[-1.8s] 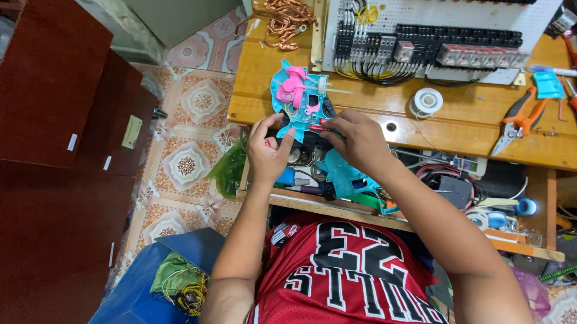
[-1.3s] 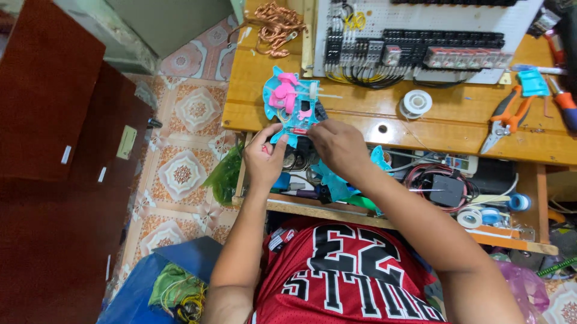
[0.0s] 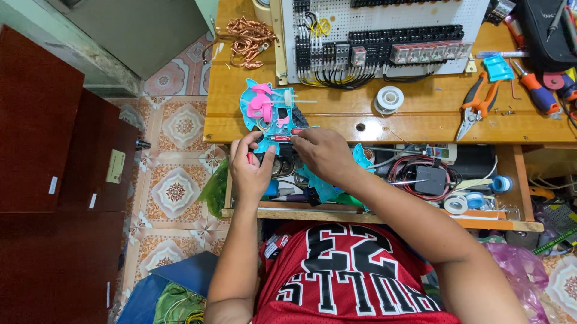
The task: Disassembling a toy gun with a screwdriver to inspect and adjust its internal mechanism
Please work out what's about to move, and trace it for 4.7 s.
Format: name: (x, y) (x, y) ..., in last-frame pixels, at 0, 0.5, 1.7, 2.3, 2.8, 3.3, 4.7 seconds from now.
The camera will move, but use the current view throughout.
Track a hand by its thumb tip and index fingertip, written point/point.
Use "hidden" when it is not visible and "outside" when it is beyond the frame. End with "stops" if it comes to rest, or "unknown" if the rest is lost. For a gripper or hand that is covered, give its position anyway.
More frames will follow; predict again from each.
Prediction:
red AA battery: (251, 157) hidden (319, 133) (306, 141) (302, 141) stops
left hand: (271, 145)/(259, 134) (286, 187)/(287, 127) (285, 148)/(263, 128) (300, 140)/(272, 117) (297, 137)/(260, 113) (294, 140)/(247, 114) (278, 141)/(248, 121)
right hand: (295, 144)/(293, 141) (289, 182)/(282, 173) (327, 138)/(327, 126) (316, 139)/(311, 135) (313, 143)/(308, 129) (310, 154)/(305, 125) (293, 153)/(284, 114)

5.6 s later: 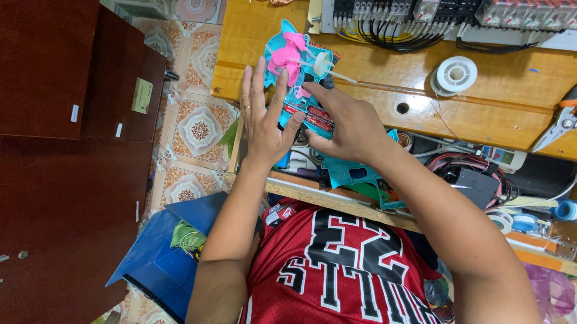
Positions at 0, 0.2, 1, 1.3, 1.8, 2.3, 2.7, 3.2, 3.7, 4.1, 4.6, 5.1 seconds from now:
left hand: (302, 114)/(284, 72) (302, 115)/(284, 72) (249, 50)/(253, 30) (254, 53)/(255, 38) (261, 63)/(260, 59) (277, 65)/(271, 53) (278, 65)/(274, 48) (278, 63)/(276, 49) (275, 57)/(276, 46) (269, 47)/(270, 49) (272, 44)/(276, 49) (271, 43)/(274, 46)

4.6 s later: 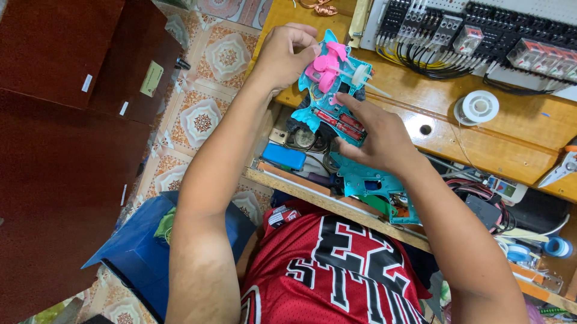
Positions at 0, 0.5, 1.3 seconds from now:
red AA battery: (325, 117) (326, 117) (344, 125)
red AA battery: (349, 131) (349, 131) (370, 130)
left hand: (318, 49)/(320, 54) (317, 47)/(318, 51) (296, 89)/(290, 60)
right hand: (340, 141)/(338, 96) (341, 141)/(338, 95) (361, 139)/(353, 102)

